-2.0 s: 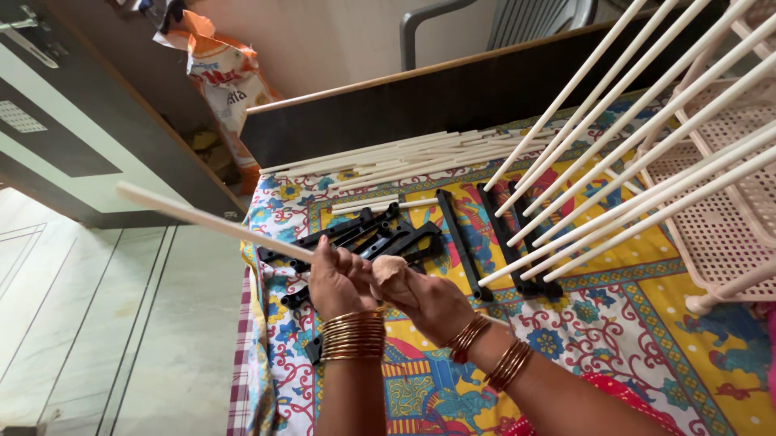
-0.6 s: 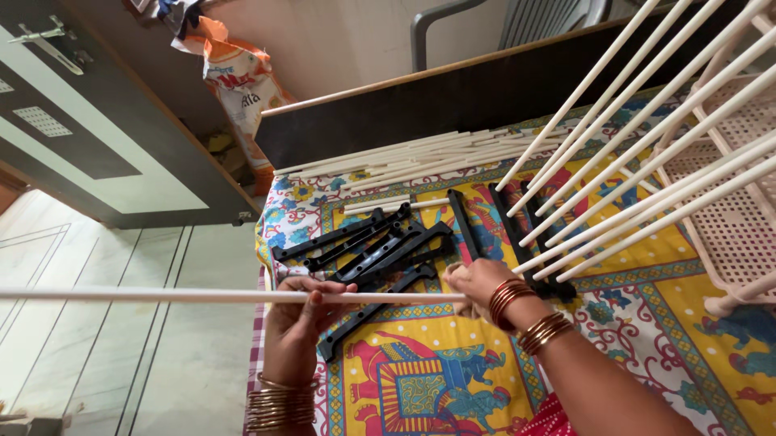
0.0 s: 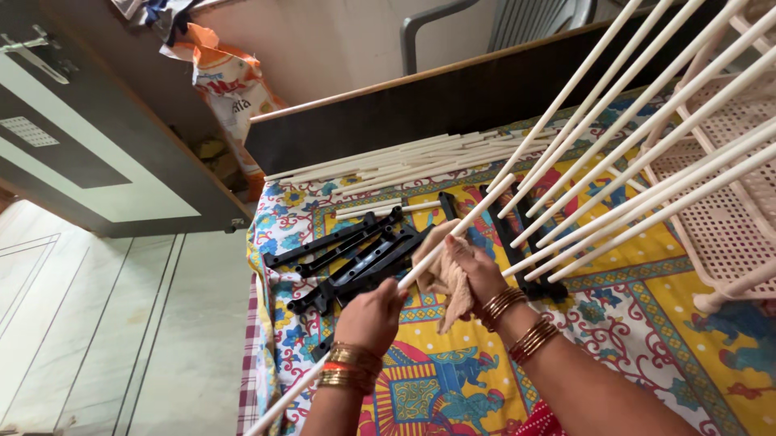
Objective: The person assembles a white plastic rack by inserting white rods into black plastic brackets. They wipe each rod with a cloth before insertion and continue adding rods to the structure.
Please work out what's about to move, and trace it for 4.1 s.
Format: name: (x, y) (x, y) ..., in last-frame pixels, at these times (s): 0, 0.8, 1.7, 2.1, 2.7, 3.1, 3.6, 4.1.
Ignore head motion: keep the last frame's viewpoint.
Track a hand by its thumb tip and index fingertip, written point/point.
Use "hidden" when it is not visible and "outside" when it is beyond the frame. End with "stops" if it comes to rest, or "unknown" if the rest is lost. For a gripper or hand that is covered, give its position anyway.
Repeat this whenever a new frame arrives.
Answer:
white plastic rod: (382, 303) (341, 198) (634, 140) (685, 168) (676, 178) (663, 165) (623, 147) (608, 152)
beige cloth: (441, 269) (482, 270) (468, 308) stops
black plastic bracket: (452, 218) (452, 218) (452, 218) (484, 239) (479, 240) (475, 243) (477, 243) (472, 246)
left hand: (405, 290)/(391, 299) (328, 276)/(336, 272) (461, 197)/(458, 180) (478, 275)/(458, 267) (479, 267)/(475, 261) (477, 270)/(477, 266) stops
right hand: (451, 234)/(432, 246) (463, 259)/(469, 257) (527, 217)/(521, 217) (527, 230)/(524, 231) (519, 231)/(517, 233) (518, 228)/(517, 231) (510, 222)/(511, 227) (510, 218)/(510, 221)

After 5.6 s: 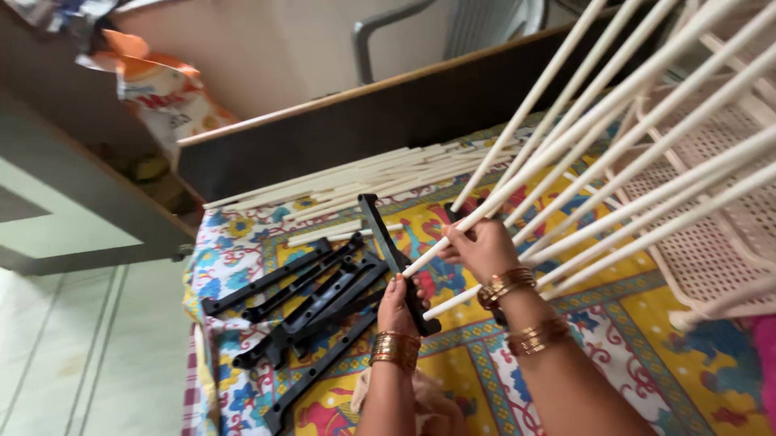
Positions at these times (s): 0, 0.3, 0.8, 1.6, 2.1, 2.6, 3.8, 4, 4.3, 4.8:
white plastic rod: (558, 147) (532, 156) (576, 153) (544, 245) (488, 243) (531, 143) (603, 188) (595, 188) (595, 180) (576, 187)
black plastic bracket: (395, 263) (348, 275) (385, 283) (409, 290) (409, 290) (409, 290) (404, 282) (404, 282) (405, 284) (370, 288)
left hand: (399, 277)/(407, 278) (348, 283)/(367, 294) (388, 293)/(400, 296) (375, 305)/(375, 300) (389, 293)/(392, 278) (454, 255)/(453, 244) (403, 298)/(411, 291) (401, 298)/(411, 292) (403, 299)/(412, 292) (366, 304)/(381, 295)
right hand: (446, 226)/(444, 233) (426, 225)/(419, 229) (516, 175)/(510, 187) (533, 258)/(519, 241) (491, 249)/(475, 232) (457, 229)/(451, 225) (490, 245)/(482, 245) (488, 244)/(481, 244) (481, 243)/(476, 244) (464, 249)/(461, 249)

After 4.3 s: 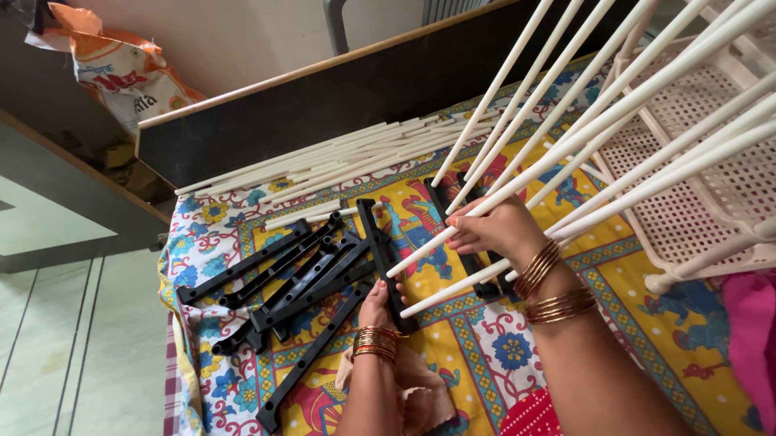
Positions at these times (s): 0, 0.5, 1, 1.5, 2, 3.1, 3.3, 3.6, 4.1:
white plastic rod: (567, 148) (548, 157) (427, 312) (454, 335) (483, 331) (449, 259) (450, 117) (492, 113) (556, 114)
black plastic bracket: (384, 264) (348, 271) (265, 290) (264, 269) (296, 258) (318, 278) (334, 266) (381, 249) (419, 246)
left hand: (383, 280)/(392, 272) (345, 287)/(360, 278) (268, 314)/(286, 304) (264, 296)/(280, 285) (291, 290)/(307, 280) (319, 298)/(332, 288) (333, 276)/(349, 274) (377, 256)/(391, 255) (422, 253)/(425, 251)
right hand: (455, 218)/(451, 220) (437, 226)/(434, 225) (345, 353)/(328, 321) (357, 314)/(353, 298) (374, 305)/(386, 311) (357, 294)/(346, 271) (450, 213)/(463, 169) (496, 171)/(595, 111) (565, 166)/(656, 119)

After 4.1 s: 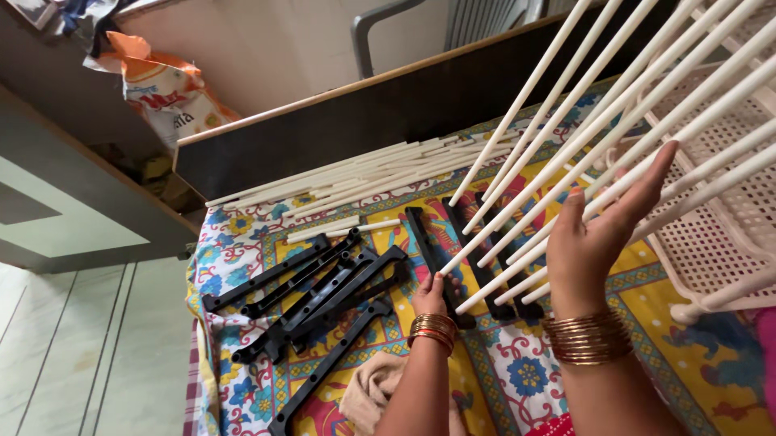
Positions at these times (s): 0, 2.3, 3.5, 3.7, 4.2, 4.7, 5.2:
white plastic rod: (576, 143) (589, 169) stops
beige cloth: (382, 394) (382, 394) (407, 312) (415, 309) (460, 265) (503, 251) (530, 237)
white plastic rod: hidden (385, 201) (421, 194) (462, 198) (481, 240) (448, 290) (473, 278)
left hand: (440, 273)/(443, 271) (352, 209)/(347, 202) (410, 322)/(406, 308) (420, 340)/(417, 321) (401, 370)/(397, 340) (329, 386)/(333, 399) (340, 402)/(340, 409)

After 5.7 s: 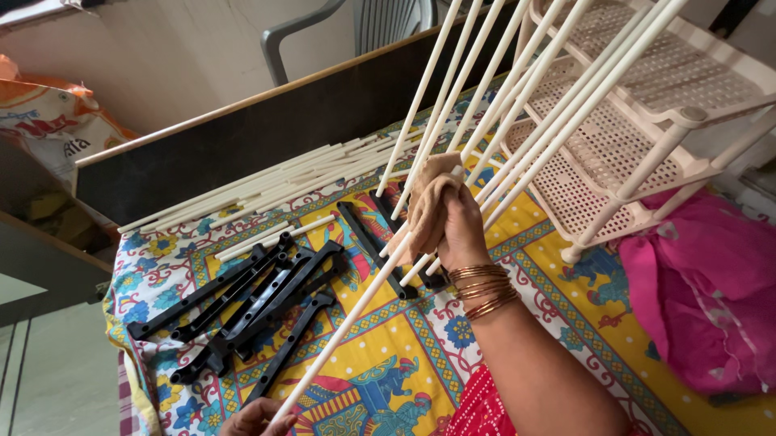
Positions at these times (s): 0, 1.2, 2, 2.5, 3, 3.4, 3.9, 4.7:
beige cloth: (430, 200) (357, 250) (300, 312) (322, 319) (345, 264) (385, 240) (328, 300) (366, 342)
white plastic rod: (394, 258) (376, 218) (224, 292) (172, 334) (181, 353) (281, 340) (179, 365) (158, 182)
left hand: (290, 414)/(285, 411) (323, 365)/(341, 379) (262, 283)/(269, 276) (191, 323)/(200, 321) (189, 337)/(204, 337) (249, 352)/(260, 345) (224, 346)/(235, 339) (327, 295)/(325, 289)
right hand: (449, 183)/(439, 173) (375, 234)/(362, 231) (312, 324)/(316, 307) (336, 320)/(331, 314) (351, 252)/(348, 269) (399, 214)/(386, 235) (335, 281)/(334, 298) (341, 297)/(329, 306)

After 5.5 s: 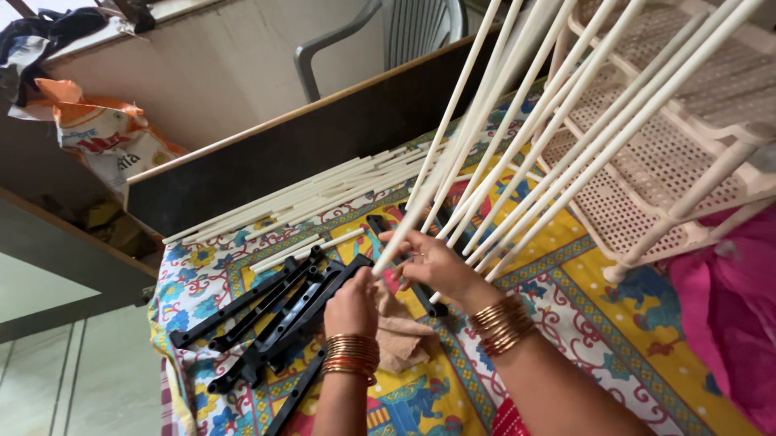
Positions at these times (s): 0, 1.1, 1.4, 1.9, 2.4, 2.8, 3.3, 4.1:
white plastic rod: (521, 139) (521, 139) (521, 139) (521, 139) (477, 109) (514, 149) (510, 177) (511, 255)
black plastic bracket: (406, 266) (398, 258) (397, 260) (397, 263) (402, 268) (374, 285) (362, 297) (350, 335)
white plastic rod: (458, 145) (554, 184) (488, 115) (376, 113) (410, 108) (458, 118) (493, 133) (478, 170)
left hand: (371, 282)/(370, 281) (429, 292)/(402, 268) (426, 294)/(398, 268) (423, 297)/(397, 268) (409, 280)/(391, 266) (354, 273)/(374, 267) (340, 283)/(360, 270) (331, 306)/(354, 300)
right hand: (404, 264)/(390, 244) (438, 219)/(435, 219) (408, 204)/(414, 206) (368, 197)/(380, 196) (381, 186)/(391, 195) (388, 201)/(392, 209) (418, 194)/(413, 202) (422, 208)/(415, 223)

